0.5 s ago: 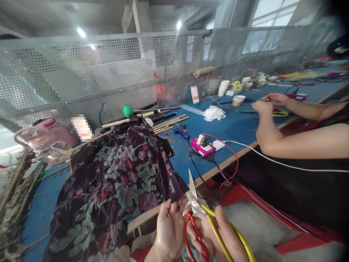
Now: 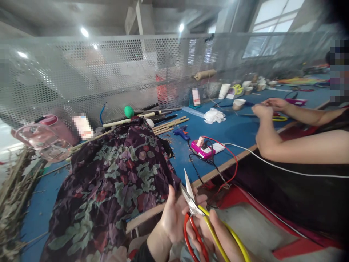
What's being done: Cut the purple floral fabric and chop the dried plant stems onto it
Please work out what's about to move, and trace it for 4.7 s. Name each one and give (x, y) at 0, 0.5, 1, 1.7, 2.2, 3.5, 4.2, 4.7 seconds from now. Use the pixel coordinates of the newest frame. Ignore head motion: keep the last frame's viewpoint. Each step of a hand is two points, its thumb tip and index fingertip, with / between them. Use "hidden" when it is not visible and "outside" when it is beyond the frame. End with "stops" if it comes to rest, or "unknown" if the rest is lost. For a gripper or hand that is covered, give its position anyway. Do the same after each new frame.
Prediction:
scissors with red and yellow handles: (197, 212) (204, 212) (206, 215) (204, 209) (198, 195) (173, 144) (154, 124) (149, 130)
purple floral fabric: (113, 186) (113, 186) (116, 185) (115, 186) (115, 184) (119, 176) (115, 178) (113, 179)
left hand: (172, 184)/(196, 194) (188, 214)/(186, 219) (182, 194)/(182, 190) (185, 197)/(188, 196) (182, 195)/(185, 196) (174, 197)/(179, 200) unknown
right hand: (208, 206)/(185, 224) (213, 203)/(201, 239) (214, 204)/(205, 245) (211, 196)/(207, 233) (204, 178)/(196, 206) (174, 134)/(164, 149) (153, 115)/(148, 129) (146, 119)/(147, 137)

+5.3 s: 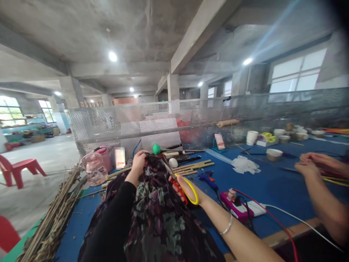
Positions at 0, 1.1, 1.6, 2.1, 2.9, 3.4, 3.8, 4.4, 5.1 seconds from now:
scissors with red and yellow handles: (178, 183) (166, 235) (170, 234) (165, 231) (175, 231) (179, 223) (174, 217) (178, 238) (173, 227)
purple floral fabric: hidden (120, 242) (121, 242) (122, 244) (122, 246) (125, 245) (124, 243) (130, 235) (135, 232)
right hand: (178, 175)/(171, 181) (169, 224)/(166, 256) (171, 226)/(169, 252) (169, 221)/(161, 251) (175, 218)/(176, 255) (179, 209)/(172, 225) (173, 210)/(167, 219) (190, 242)/(169, 245) (189, 252)/(162, 223)

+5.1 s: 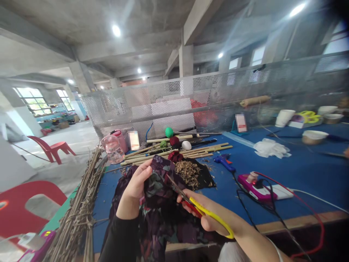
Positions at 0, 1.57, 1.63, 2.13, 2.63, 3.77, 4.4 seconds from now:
scissors with red and yellow handles: (192, 203) (188, 203) (188, 204) (194, 204) (207, 170) (222, 213) (244, 209)
purple floral fabric: (155, 204) (155, 211) (155, 213) (153, 211) (149, 208) (175, 192) (160, 196)
left hand: (152, 166)/(161, 159) (146, 158)/(166, 160) (147, 159)/(166, 161) unknown
right hand: (210, 225)/(179, 198) (198, 214)/(181, 208) (199, 214)/(181, 209) (192, 217)/(195, 218) (195, 169)/(201, 167) (219, 218)/(220, 208) (229, 215)/(231, 204)

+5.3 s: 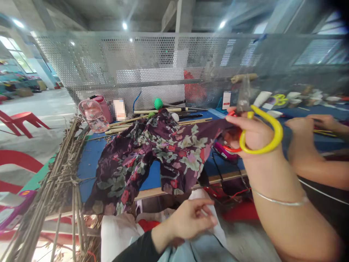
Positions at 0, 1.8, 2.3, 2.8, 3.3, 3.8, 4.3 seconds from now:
scissors with red and yellow handles: (249, 118) (210, 177) (198, 140) (180, 133) (170, 117) (181, 109) (187, 153)
purple floral fabric: (155, 154) (151, 161) (156, 156) (149, 154) (151, 149) (160, 148) (147, 170)
left hand: (220, 224)/(219, 205) (166, 166)/(163, 174) (167, 130)/(169, 139) unknown
right hand: (226, 116)/(224, 111) (210, 177)/(210, 169) (186, 145)/(191, 137) (171, 134)/(173, 130) (169, 119)/(169, 115) (175, 110)/(176, 104) (177, 157)/(180, 153)

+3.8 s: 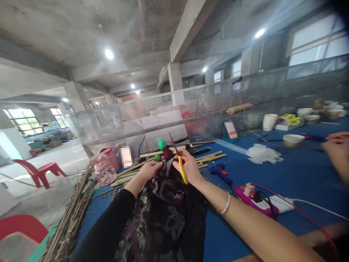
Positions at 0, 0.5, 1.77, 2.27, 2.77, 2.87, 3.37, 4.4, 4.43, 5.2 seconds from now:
scissors with red and yellow handles: (180, 160) (196, 223) (205, 240) (196, 173) (169, 198) (166, 203) (190, 237) (194, 236) (196, 240) outside
purple floral fabric: (164, 211) (148, 256) (150, 247) (148, 223) (152, 231) (150, 232) (148, 230) (147, 232) stops
left hand: (165, 162)/(161, 169) (146, 239)/(154, 234) (133, 220)/(136, 205) unknown
right hand: (174, 162)/(174, 154) (184, 233)/(188, 222) (186, 248)/(190, 228) (188, 177)/(190, 169) (157, 204)/(162, 194) (154, 212)/(160, 203) (176, 243)/(179, 235) (182, 236)/(184, 236) (182, 236)/(184, 236) unknown

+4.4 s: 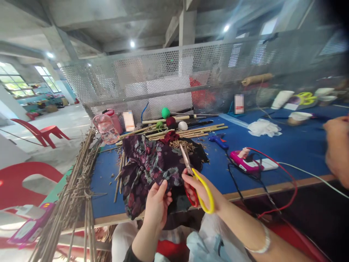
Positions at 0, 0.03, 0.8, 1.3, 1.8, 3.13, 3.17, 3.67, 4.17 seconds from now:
scissors with red and yellow handles: (194, 177) (194, 179) (191, 194) (189, 205) (190, 209) (185, 196) (185, 196) (181, 202) (185, 204)
left hand: (168, 180)/(166, 183) (168, 180)/(165, 183) (170, 190)/(165, 192) (172, 192)/(171, 193) (167, 186)/(168, 187) (173, 195)/(156, 178) (172, 195)/(157, 178) (150, 176)/(151, 172) (152, 177)/(150, 172)

